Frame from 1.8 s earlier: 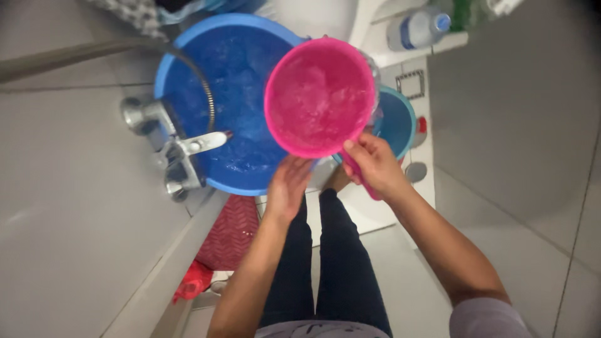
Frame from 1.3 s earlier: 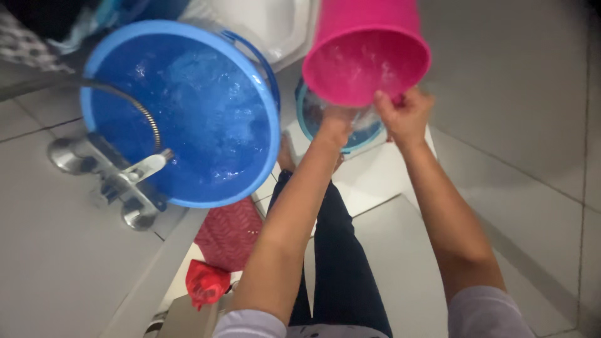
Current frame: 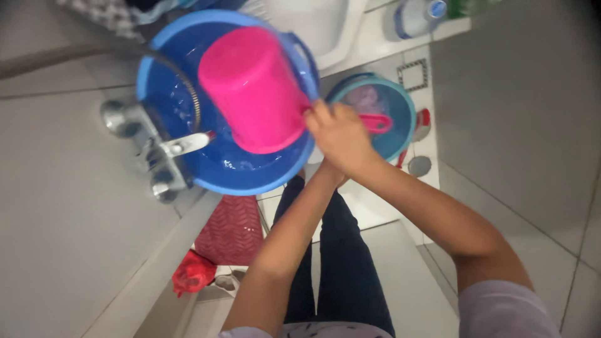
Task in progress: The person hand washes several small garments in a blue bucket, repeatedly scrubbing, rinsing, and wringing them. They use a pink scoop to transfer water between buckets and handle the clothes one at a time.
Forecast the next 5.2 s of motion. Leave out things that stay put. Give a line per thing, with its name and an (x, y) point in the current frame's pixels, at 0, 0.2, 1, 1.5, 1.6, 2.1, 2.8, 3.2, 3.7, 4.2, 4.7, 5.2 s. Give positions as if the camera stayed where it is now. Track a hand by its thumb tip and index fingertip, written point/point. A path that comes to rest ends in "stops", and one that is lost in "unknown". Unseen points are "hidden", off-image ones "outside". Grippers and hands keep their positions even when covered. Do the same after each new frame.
pink plastic scoop: (255, 89) (237, 99) (293, 124) (361, 109) (358, 106) (360, 89) (218, 96) (278, 119) stops
light pink garment: (363, 99) (363, 99) (363, 99) (363, 99) (363, 99) (363, 99) (363, 99) (363, 99) (366, 128) (366, 124) (368, 119) (382, 153)
left hand: (362, 146)/(362, 130) (331, 147)/(338, 140) (279, 163)/(294, 147) (358, 154)/(330, 129) (359, 152)/(330, 125) (358, 140)/(323, 118) (235, 127)/(240, 117) (363, 159)/(349, 135) (343, 136)/(343, 129) (347, 138)/(347, 130) (335, 120)/(354, 124) (364, 144)/(373, 149)
right hand: (320, 130)/(313, 112) (282, 135)/(278, 120) (344, 157)/(328, 165) (412, 112)/(400, 107) (410, 110)/(401, 105) (397, 111)/(384, 108) (389, 141)/(388, 146) (356, 134)/(359, 131) (349, 135)/(349, 135) (360, 130)/(367, 120) (359, 146)/(363, 133) (390, 134)/(389, 123)

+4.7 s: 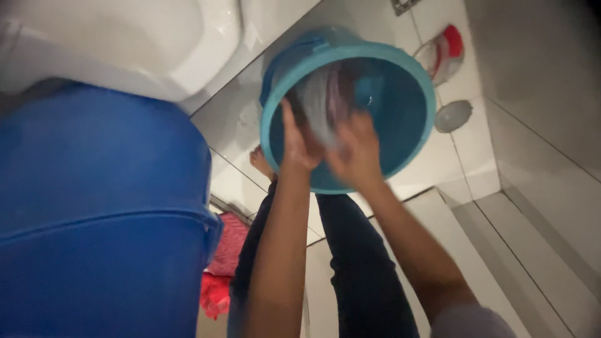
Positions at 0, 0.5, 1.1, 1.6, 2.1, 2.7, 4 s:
light pink garment: (338, 94) (384, 187) (424, 177) (357, 143) (312, 169) (304, 180) (314, 171)
brownish-pink garment: (329, 109) (329, 109) (329, 109) (329, 109) (329, 109) (329, 109) (330, 84)
left hand: (281, 102)/(320, 92) (338, 160)/(359, 152) (408, 199)/(406, 178) (369, 178)/(343, 156) (295, 168)/(285, 148) (312, 192)/(281, 161) (322, 190)/(312, 150)
right hand: (333, 148)/(335, 123) (386, 128)/(382, 98) (399, 120)/(400, 104) (347, 123)/(349, 119) (308, 162)/(316, 146) (306, 155)/(312, 146) (312, 97)/(339, 66)

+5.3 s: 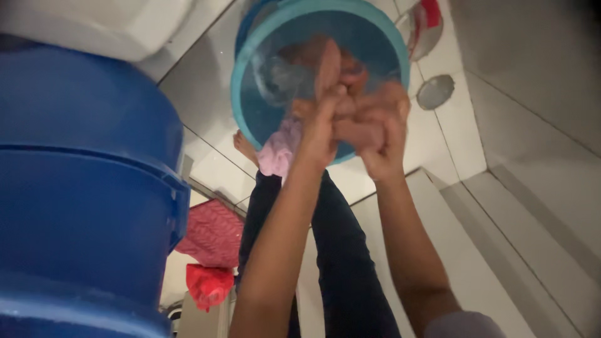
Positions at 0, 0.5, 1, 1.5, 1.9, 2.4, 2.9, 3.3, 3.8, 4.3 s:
small teal bucket: (321, 81) (321, 81) (321, 81) (321, 81) (321, 81) (321, 81) (321, 81) (317, 136) (320, 143) (318, 142)
light pink garment: (280, 150) (280, 150) (280, 150) (280, 150) (288, 166) (289, 150) (273, 174) (275, 179) (278, 180) (267, 187)
brownish-pink garment: (343, 99) (366, 74) (253, 134) (270, 151) (276, 185) (270, 202) (248, 215) (247, 211) (249, 211) (243, 206)
small white garment: (282, 80) (282, 80) (285, 81) (287, 82) (323, 124) (277, 187) (264, 225) (269, 226) stops
left hand: (337, 94)/(345, 88) (379, 112)/(368, 89) (277, 158)/(257, 142) (283, 180)/(249, 153) (284, 189)/(276, 178) (276, 211)/(266, 192) (267, 258)/(254, 234) (273, 268)/(258, 236) (274, 274)/(262, 242) (270, 280)/(259, 246)
right hand: (352, 133)/(361, 116) (353, 98)/(368, 80) (294, 78)/(315, 54) (283, 79)/(280, 70) (352, 96)/(337, 112) (330, 173)/(336, 146) (306, 172)/(301, 164) (305, 168)/(303, 158) (306, 160)/(320, 146) (327, 118)/(349, 117)

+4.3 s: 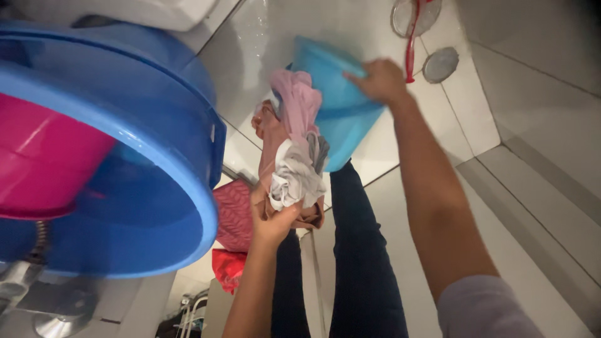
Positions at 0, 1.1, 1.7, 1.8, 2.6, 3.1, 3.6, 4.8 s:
pink plastic scoop: (49, 158) (49, 158) (49, 158) outside (39, 151) (117, 117) (55, 172) outside
small teal bucket: (336, 103) (320, 60) stops
light pink garment: (298, 103) (272, 106) (167, 139) (167, 139) hidden hidden hidden hidden
brownish-pink garment: (272, 150) (310, 110) (303, 58) stops
small white garment: (296, 176) (346, 127) (321, 31) stops
left hand: (300, 200)/(290, 171) (341, 158)/(316, 139) (21, 222)/outside (9, 208)/outside outside (135, 269)/(127, 257) (156, 276)/(150, 266) (342, 90)/(342, 71)
right hand: (344, 77)/(364, 78) (325, 127)/(325, 121) (166, 222)/(159, 217) (146, 227)/(141, 221) (109, 207)/(117, 186) (151, 157)/(155, 145) (87, 237)/(113, 248) (510, 187)/(537, 173)

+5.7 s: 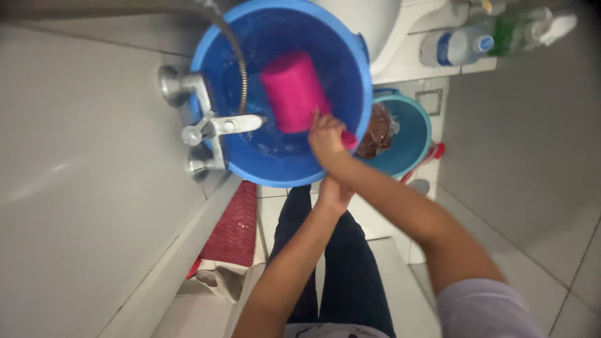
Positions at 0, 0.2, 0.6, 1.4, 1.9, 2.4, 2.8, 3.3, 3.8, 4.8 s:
pink plastic scoop: (294, 92) (286, 113) (293, 96) (429, 171) (485, 190) (503, 179) (310, 118) (328, 128) stops
light pink garment: (370, 126) (370, 126) (370, 126) (370, 126) (370, 126) (370, 126) (370, 126) (370, 126) (381, 134) (395, 138)
brownish-pink garment: (377, 131) (377, 131) (377, 131) (377, 131) (377, 131) (377, 131) (377, 131) (377, 131) (384, 146) (379, 137)
small white garment: (393, 125) (393, 125) (393, 125) (393, 125) (393, 125) (393, 125) (393, 125) (393, 125) (394, 147) hidden
left hand: (342, 162)/(349, 160) (334, 178)/(340, 174) (331, 178)/(336, 175) (344, 177)/(344, 170) (348, 178)/(347, 172) (344, 181)/(342, 175) (319, 186)/(335, 181) (366, 165)/(362, 165) (376, 144)/(370, 140) (362, 155)/(364, 145)
right hand: (319, 133)/(317, 113) (301, 132)/(309, 135) (318, 128)/(315, 142) (434, 230)/(428, 217) (461, 232)/(465, 228) (466, 228)/(474, 216) (333, 180)/(340, 158) (399, 145)/(403, 138) (390, 148)/(391, 148) (397, 149)/(399, 143)

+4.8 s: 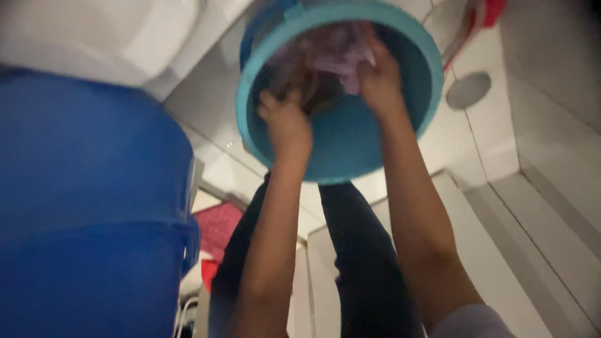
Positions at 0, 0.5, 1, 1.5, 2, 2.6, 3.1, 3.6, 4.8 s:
light pink garment: (340, 58) (343, 110) (326, 237) (354, 243) (512, 324) outside outside hidden hidden
brownish-pink garment: (308, 70) (332, 225) hidden hidden hidden hidden hidden hidden hidden
left hand: (298, 115)/(295, 94) (260, 172)/(279, 144) (274, 208)/(321, 136) (351, 332)/(392, 242) outside/(416, 299) (435, 326)/(413, 236) outside/(411, 270) unknown
right hand: (362, 64)/(362, 48) (337, 197)/(356, 187) outside/(447, 269) (376, 196)/(373, 157) (442, 329)/(443, 298) (433, 299)/(471, 291) outside outside outside/(331, 296)

